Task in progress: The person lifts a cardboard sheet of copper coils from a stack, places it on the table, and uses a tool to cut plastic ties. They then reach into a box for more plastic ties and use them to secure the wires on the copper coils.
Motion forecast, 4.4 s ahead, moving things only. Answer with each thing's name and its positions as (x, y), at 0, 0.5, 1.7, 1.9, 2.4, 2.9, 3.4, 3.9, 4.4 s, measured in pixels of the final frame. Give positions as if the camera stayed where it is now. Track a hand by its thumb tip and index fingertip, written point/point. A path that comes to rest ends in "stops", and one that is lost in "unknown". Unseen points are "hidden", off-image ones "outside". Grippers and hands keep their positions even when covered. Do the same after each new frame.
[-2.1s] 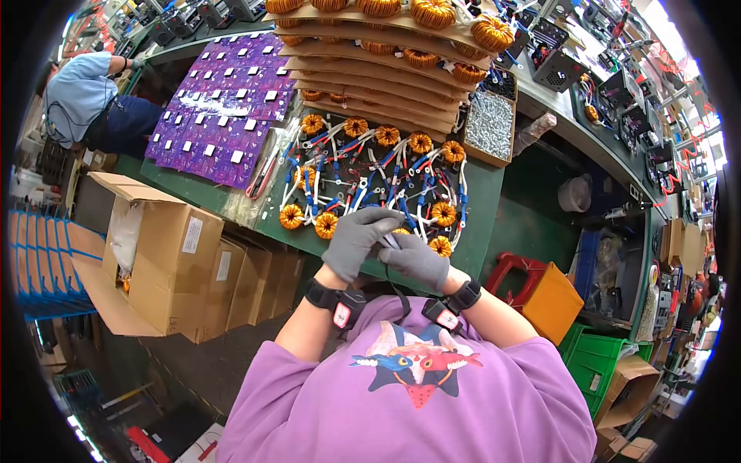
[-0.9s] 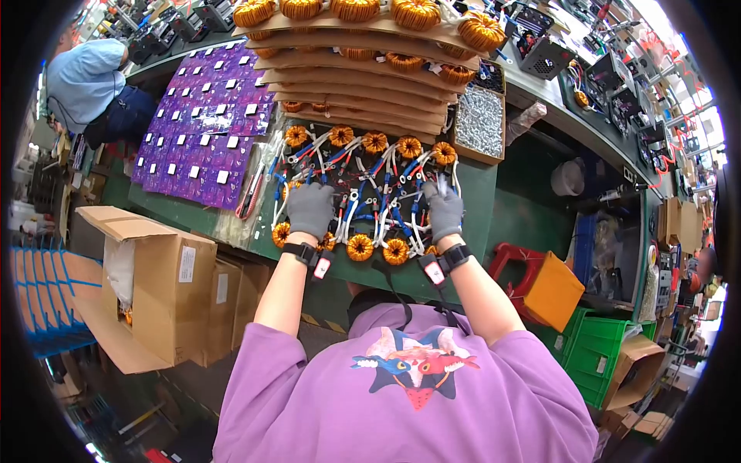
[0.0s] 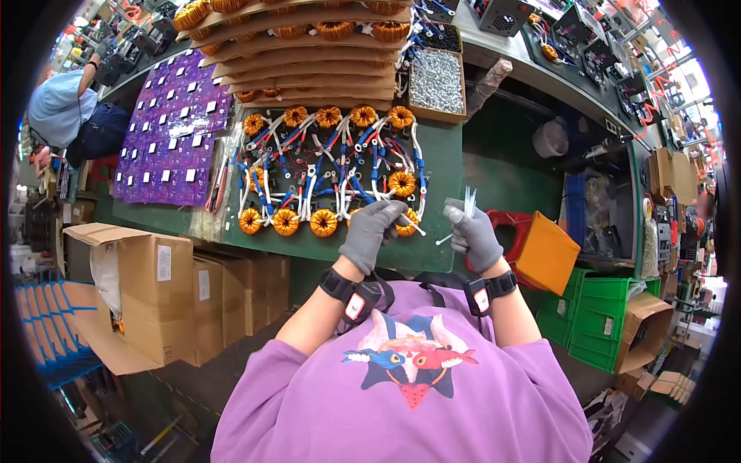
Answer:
bundle of white plastic ties: (468, 206) (454, 216) (484, 213) (490, 218) (473, 223) (469, 221) (433, 225) (443, 229) (460, 218)
copper coil with wires: (405, 222) (405, 222) (388, 239) (385, 242) (387, 240) (389, 239) (389, 236) stops
left hand: (396, 204)/(405, 208) (418, 205)/(424, 209) (422, 228)/(417, 214) (425, 238)/(422, 215) (422, 243)/(417, 230) (425, 245)/(426, 231) (426, 238)/(423, 230) (424, 247)/(425, 238) (427, 240)/(421, 223)
right hand: (455, 202)/(444, 208) (446, 218)/(436, 227) (466, 217)/(463, 222) (469, 223)/(467, 225) (453, 233)/(453, 231) (450, 233)/(449, 232) (425, 232)/(424, 229) (433, 233)/(434, 229) (440, 225)/(438, 223)

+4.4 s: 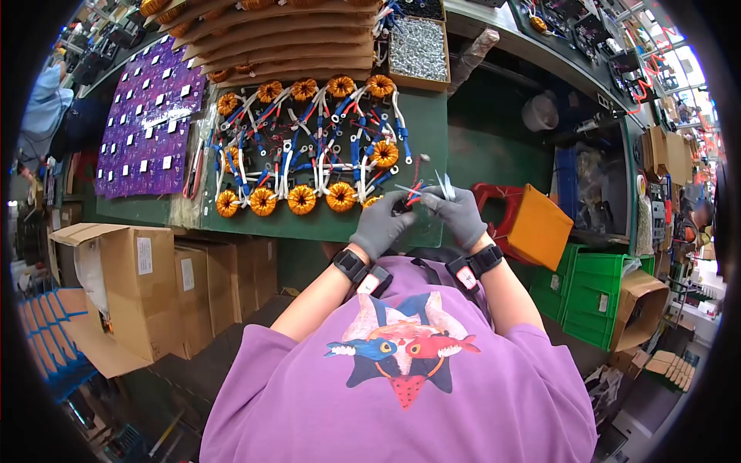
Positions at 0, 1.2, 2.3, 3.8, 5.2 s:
bundle of white plastic ties: (447, 189) (446, 187) (438, 182) (441, 157) (390, 164)
left hand: (412, 213)/(406, 195) (414, 207)/(407, 191) (410, 203)/(407, 207) (349, 170)/(342, 155) (358, 204)/(352, 178)
right hand: (425, 197)/(423, 194) (429, 203)/(429, 200) (418, 188)/(417, 192) (432, 167)/(426, 169) (380, 170)/(376, 167)

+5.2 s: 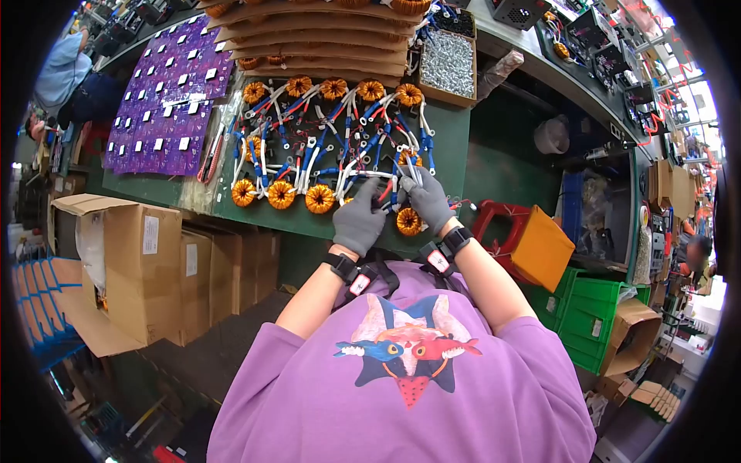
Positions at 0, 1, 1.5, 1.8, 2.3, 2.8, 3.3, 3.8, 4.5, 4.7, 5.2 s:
bundle of white plastic ties: (413, 172) (405, 188) (396, 181) (400, 179) (399, 179) (413, 171) (411, 171) (407, 171) (374, 152) (373, 148) (351, 156)
left hand: (377, 208)/(374, 182) (390, 204)/(380, 188) (383, 201)/(372, 193) (382, 201)/(372, 201) (384, 212)/(381, 212) (384, 204)/(383, 194) (389, 195)/(382, 195) (383, 191)/(381, 176) (341, 183)/(341, 168) (352, 184)/(341, 168) (348, 182)/(338, 166)
right hand: (403, 177)/(399, 173) (399, 194)/(404, 187) (380, 199)/(392, 185) (383, 198)/(393, 189) (383, 193)/(386, 184) (396, 178)/(394, 187) (392, 179)/(391, 181) (390, 181)/(392, 185) (361, 162)/(358, 167) (366, 164)/(370, 163) (344, 170)/(349, 169)

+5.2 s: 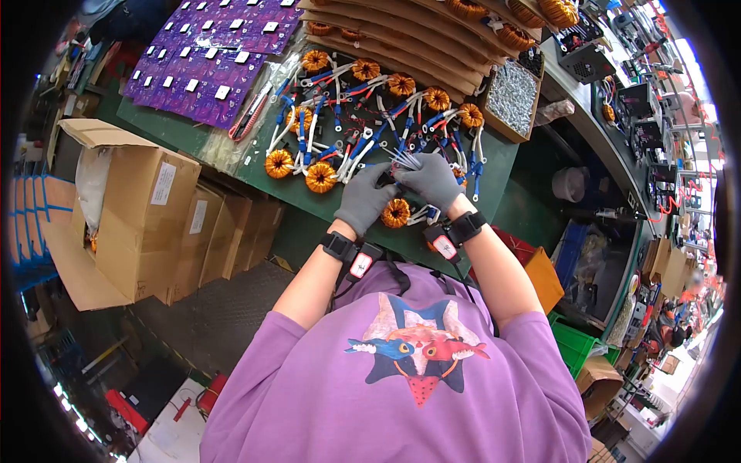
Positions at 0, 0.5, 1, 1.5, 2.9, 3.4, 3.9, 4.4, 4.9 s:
bundle of white plastic ties: (408, 161) (411, 159) (423, 152) (424, 152) (382, 148) (385, 144) (373, 141) (372, 145) (378, 145)
left hand: (398, 186)/(390, 166) (402, 194)/(396, 194) (394, 181)/(391, 175) (390, 176)/(389, 179) (353, 165)/(352, 154) (338, 140)/(347, 151) (353, 165)/(349, 146) (351, 161)/(352, 151) (350, 160)/(353, 145)
right hand: (398, 174)/(401, 173) (395, 173)/(402, 172) (401, 160)/(404, 168) (405, 159)/(404, 166) (370, 157)/(375, 161) (370, 151)/(376, 156) (358, 153)/(367, 160) (360, 156)/(367, 161) (363, 153)/(371, 154)

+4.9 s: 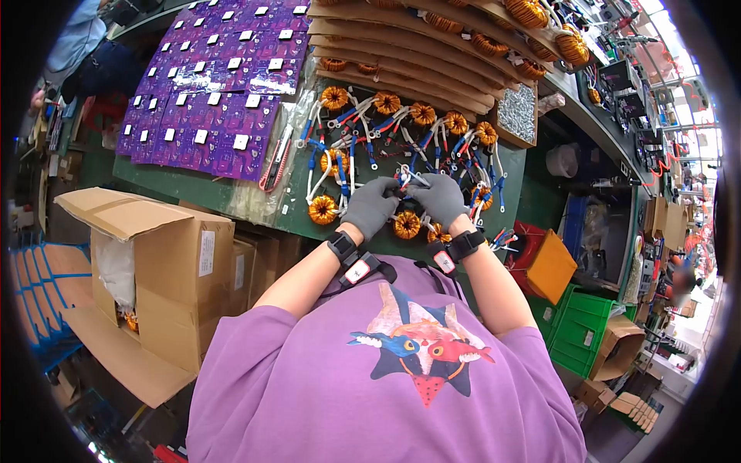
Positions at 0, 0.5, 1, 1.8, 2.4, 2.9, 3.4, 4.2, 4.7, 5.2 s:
bundle of white plastic ties: (418, 179) (411, 178) (419, 168) (418, 171) (353, 160) (382, 160) (376, 176) (374, 171) (363, 179) (361, 176)
left hand: (396, 198)/(394, 183) (392, 197)/(385, 198) (393, 191)/(395, 189) (395, 196)/(392, 178) (343, 184)/(344, 180) (353, 191)/(347, 177) (356, 198)/(345, 187) (351, 196)/(343, 179) (343, 190)/(339, 181) (345, 194)/(346, 200)
right hand: (407, 190)/(411, 189) (396, 190)/(407, 188) (403, 177)/(402, 182) (399, 181)/(398, 184) (359, 168)/(357, 170) (383, 167)/(378, 167) (371, 181)/(370, 183) (364, 183)/(368, 186) (352, 187)/(361, 184) (349, 187)/(355, 179)

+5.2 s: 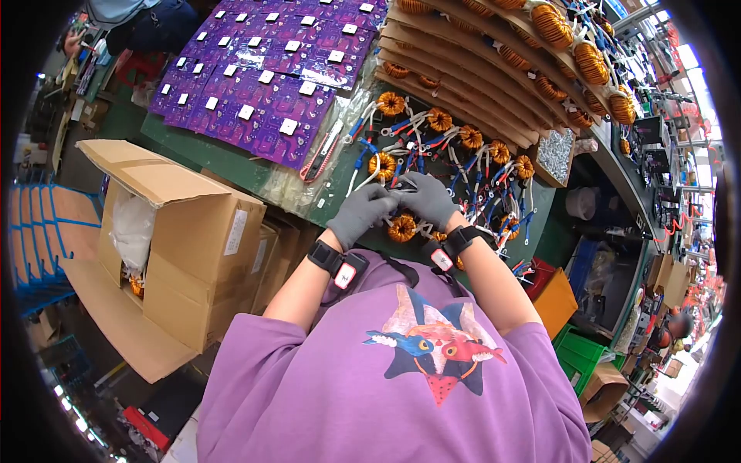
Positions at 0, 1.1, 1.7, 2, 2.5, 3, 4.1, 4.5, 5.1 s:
bundle of white plastic ties: (406, 186) (421, 176) (414, 179) (420, 176) (439, 203) (444, 206) (520, 204) (491, 200) (458, 188)
copper coil with wires: hidden hidden hidden (352, 210) hidden hidden (412, 242) stops
copper coil with wires: (382, 167) (382, 167) (382, 167) (382, 167) (382, 167) hidden (357, 225) stops
left hand: (391, 201)/(390, 207) (395, 201)/(394, 198) (395, 193)/(390, 178) (402, 211)/(404, 189) (381, 210)/(405, 183) (402, 163)/(395, 141) (434, 229)/(430, 209) (427, 199)/(422, 182) (433, 205)/(422, 190)
right hand: (394, 194)/(399, 188) (407, 182)/(404, 186) (395, 192)/(395, 194) (410, 186)/(407, 189) (429, 204)/(441, 212) (439, 212)/(448, 216) (514, 209)/(507, 205) (491, 207)/(480, 201) (455, 195)/(456, 204)

